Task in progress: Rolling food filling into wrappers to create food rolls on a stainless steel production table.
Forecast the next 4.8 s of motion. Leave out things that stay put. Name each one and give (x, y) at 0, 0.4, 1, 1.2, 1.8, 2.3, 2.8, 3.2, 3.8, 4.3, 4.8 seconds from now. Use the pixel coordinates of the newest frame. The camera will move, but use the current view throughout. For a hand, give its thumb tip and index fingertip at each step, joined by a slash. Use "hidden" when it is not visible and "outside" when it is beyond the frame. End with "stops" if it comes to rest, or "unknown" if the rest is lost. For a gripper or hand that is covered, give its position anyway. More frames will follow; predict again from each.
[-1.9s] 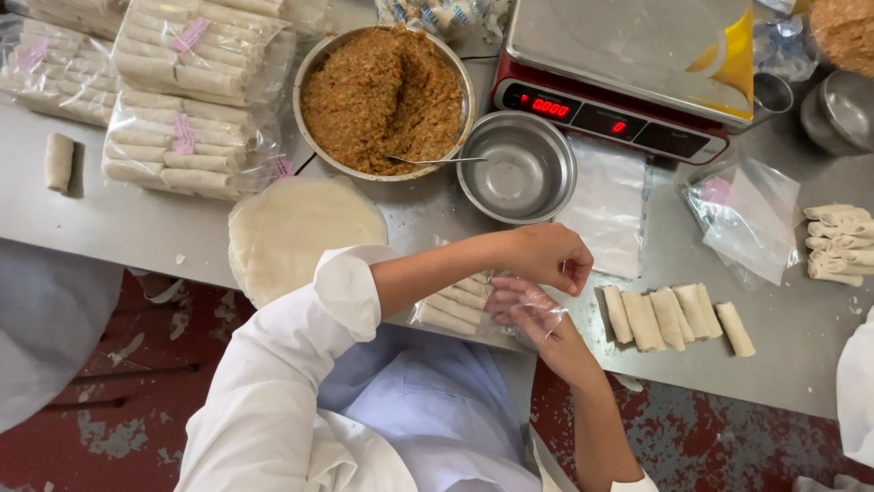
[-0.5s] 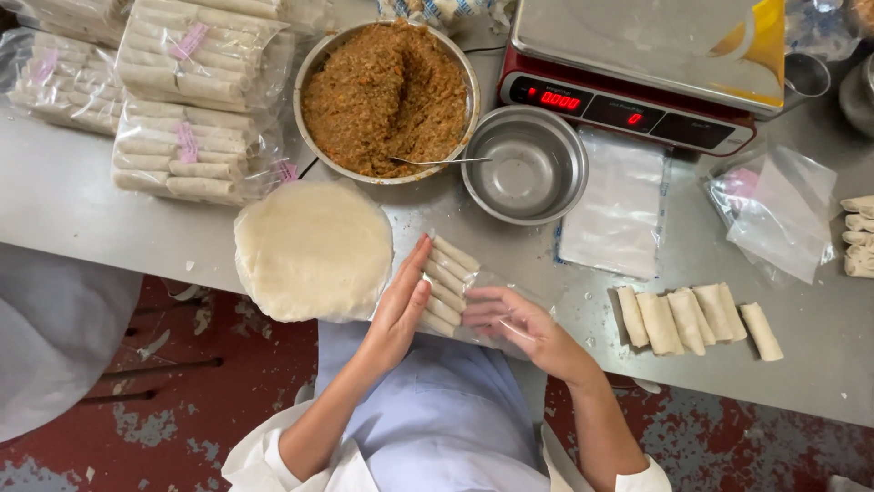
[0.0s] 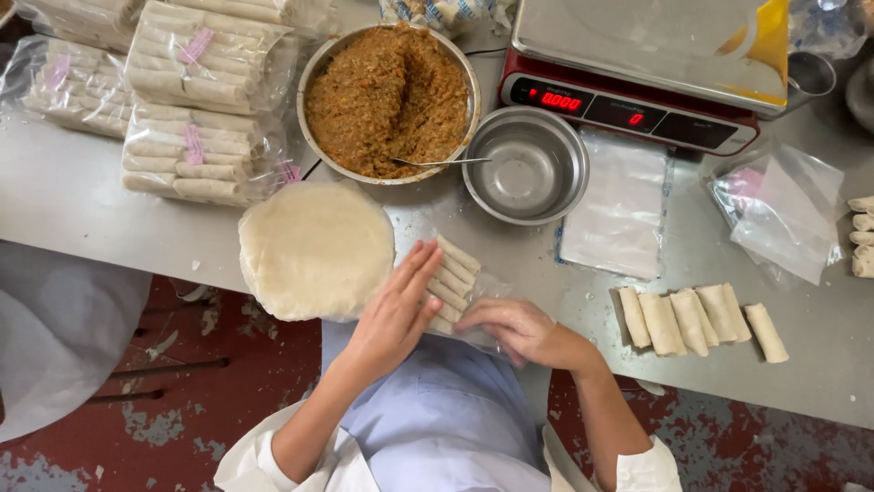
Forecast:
clear plastic bag of rolls: (460, 292) (470, 291) (547, 305) (658, 94) (598, 28) (598, 25) (598, 24) (756, 235) (701, 243) stops
left hand: (442, 303)/(444, 252) (472, 338)/(455, 262) (431, 324)/(432, 260) (418, 336)/(424, 296) (420, 359)/(438, 332) (425, 363)/(442, 340) (427, 366)/(449, 345) (426, 356)/(447, 335) (446, 353)/(466, 337) (305, 224)/(286, 193) (288, 206)/(284, 209)
right hand: (488, 322)/(457, 330) (555, 325)/(501, 314) (592, 294)/(568, 240) (704, 100)/(703, 48) (621, 96)/(637, 67) (631, 93)/(644, 73) (632, 80)/(640, 52) (837, 226)/(829, 175) (732, 328)/(757, 288) (589, 337)/(571, 331) (372, 329)/(365, 309)

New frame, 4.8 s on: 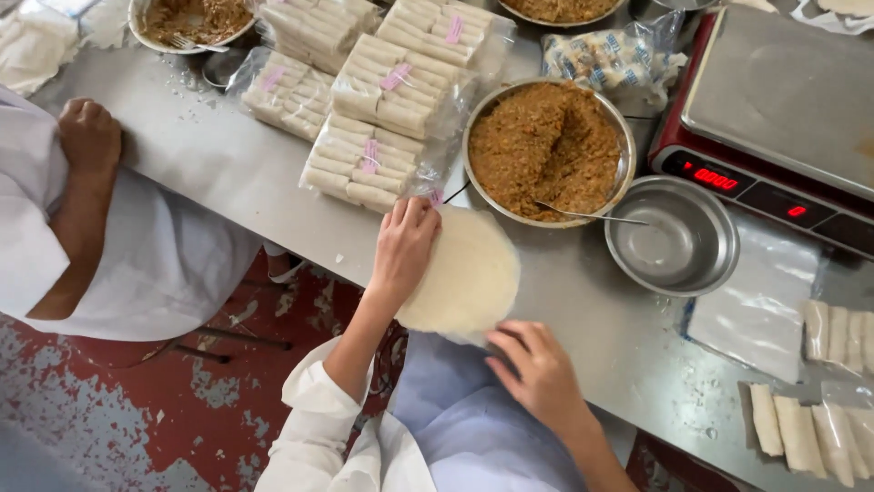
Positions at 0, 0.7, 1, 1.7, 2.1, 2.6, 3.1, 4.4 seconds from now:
thin spring roll wrapper: (457, 280) (522, 360) (601, 329) (600, 345) (587, 341) (591, 343) (584, 344) (577, 344)
left hand: (435, 223)/(431, 226) (483, 338)/(513, 339) (580, 334)/(592, 331) (557, 370)/(554, 360) (561, 325)/(568, 311) (558, 314)/(554, 306) (532, 338)/(538, 323) (536, 331)/(536, 318)
right hand: (492, 355)/(490, 335) (524, 364)/(544, 318) (667, 361)/(630, 332) (616, 286)/(645, 251) (577, 320)/(585, 283) (651, 333)/(658, 335) (645, 279)/(664, 261) (640, 310)/(645, 285)

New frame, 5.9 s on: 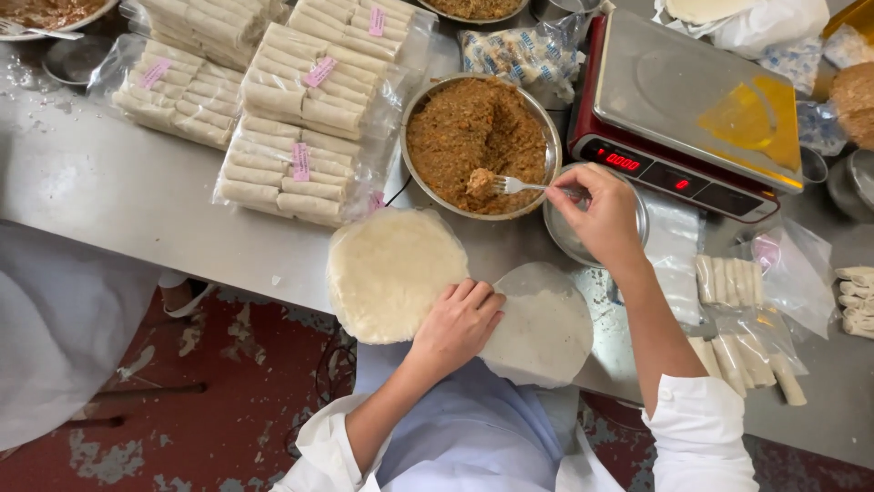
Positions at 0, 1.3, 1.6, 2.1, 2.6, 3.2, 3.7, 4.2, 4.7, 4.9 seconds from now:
metal fork: (530, 187) (584, 369) (579, 235) (529, 181) (545, 200) (593, 360) (586, 238) (525, 210) stops
dab of brown filling: (481, 182) (525, 350) (529, 349) (529, 349) (529, 349) (529, 349) (529, 349) hidden hidden hidden
left hand: (499, 315)/(495, 305) (504, 372)/(505, 370) (508, 373)/(505, 370) (507, 371)/(504, 369) (507, 371)/(505, 369) (503, 366)/(504, 370) (513, 369)/(508, 369) (520, 314)/(512, 310) (525, 350)/(519, 338) (520, 355)/(516, 343)
right hand: (547, 191)/(556, 192) (624, 381)/(610, 367) (611, 238)/(604, 244) (555, 187)/(556, 190) (574, 207)/(574, 206) (629, 376)/(621, 368) (616, 253)/(600, 243) (566, 289)/(554, 277) (538, 351)/(539, 337) (541, 356)/(544, 346)

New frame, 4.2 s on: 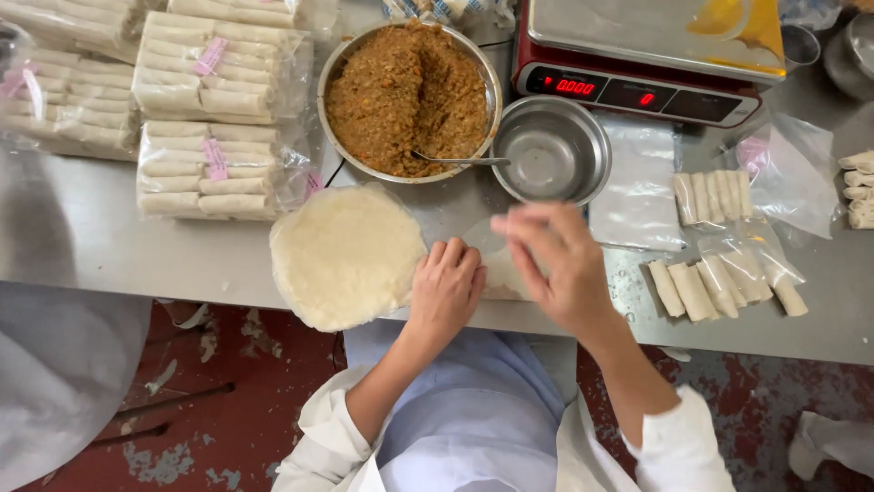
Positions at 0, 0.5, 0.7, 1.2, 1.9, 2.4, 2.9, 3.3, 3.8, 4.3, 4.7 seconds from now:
thin spring roll wrapper: (497, 271) (497, 274) (498, 276) (498, 274) (502, 272) (499, 266) (498, 264) (495, 259) (496, 255) (502, 246) (506, 238)
left hand: (482, 272)/(472, 269) (491, 307)/(485, 297) (489, 313)/(483, 302) (476, 318)/(475, 284) (457, 282)/(460, 284) (494, 302)/(496, 297) (487, 290)/(491, 282) (492, 272)/(487, 264) (487, 256)/(482, 259) (487, 254)/(485, 249) (491, 244)/(491, 241)
right hand: (507, 240)/(491, 230) (500, 307)/(500, 293) (504, 312)/(506, 301) (505, 329)/(526, 287) (541, 302)/(535, 293) (513, 290)/(511, 284) (512, 292)/(505, 283) (500, 282)/(504, 276) (509, 261)/(509, 260) (516, 255)/(513, 249) (519, 234)/(514, 234)

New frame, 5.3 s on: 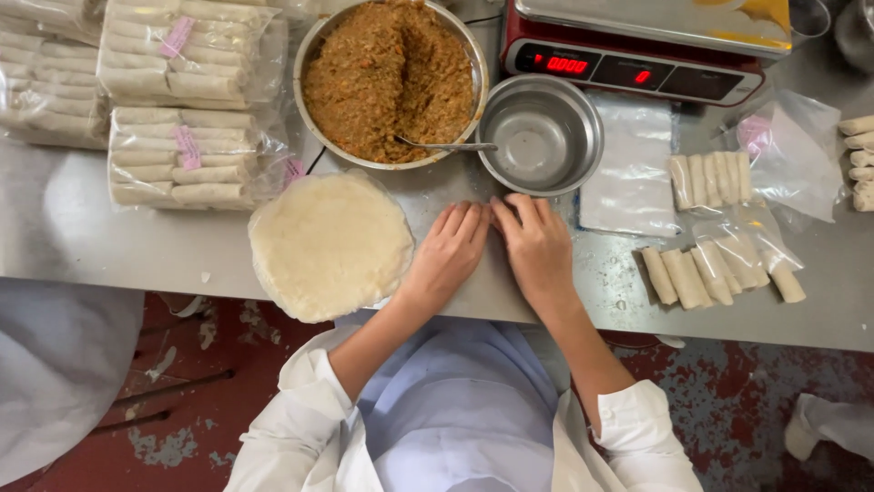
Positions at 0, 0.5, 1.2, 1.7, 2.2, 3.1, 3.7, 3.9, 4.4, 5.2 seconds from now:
thin spring roll wrapper: (490, 215) (492, 307) (624, 286) stops
small bunch of round wrappers: hidden hidden hidden hidden hidden (470, 284) (493, 268) (496, 266) (497, 268) (510, 267)
left hand: (480, 228)/(485, 211) (482, 307)/(501, 284) (457, 279)/(466, 255) (313, 218)/(306, 211) (305, 203)/(292, 187) (398, 259)/(410, 248) (435, 288)/(419, 250) (447, 296)/(433, 276) (436, 294)/(434, 291) (450, 298)/(452, 277)
right hand: (496, 218)/(495, 209) (504, 311)/(507, 292) (662, 309)/(670, 292) (494, 261)/(489, 255) (479, 268)/(468, 257) (502, 260)/(516, 229) (447, 311)/(458, 285) (437, 312)/(456, 295) (460, 294)/(473, 302) (464, 277)/(471, 250)

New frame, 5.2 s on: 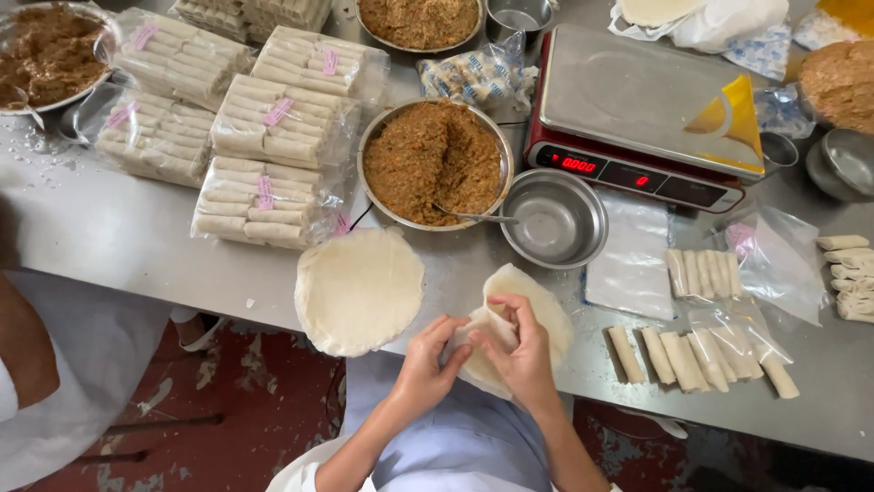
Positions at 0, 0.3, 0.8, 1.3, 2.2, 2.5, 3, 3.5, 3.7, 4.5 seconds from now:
small bunch of round wrappers: (523, 323) (496, 348) (490, 339) (377, 301) (361, 296) stops
thin spring roll wrapper: hidden hidden (513, 288) (530, 326) (503, 301) (489, 319) (507, 332) (497, 332) (483, 334) (483, 336)
left hand: (466, 345)/(470, 326) (455, 351)/(468, 334) (457, 300)/(443, 305) (336, 277)/(328, 288) (482, 342)/(498, 343) (475, 358)/(492, 363) (481, 346)/(481, 315) (464, 329)/(465, 310) (462, 329)/(465, 310) (464, 317)/(463, 309)
right hand: (482, 325)/(489, 302) (516, 311)/(515, 307) (524, 305)/(535, 319) (569, 303)/(574, 306) (560, 331)/(545, 322) (552, 329)/(533, 316) (519, 269)/(534, 230) (472, 312)/(477, 276) (474, 319)/(493, 276) (477, 291)/(479, 261)

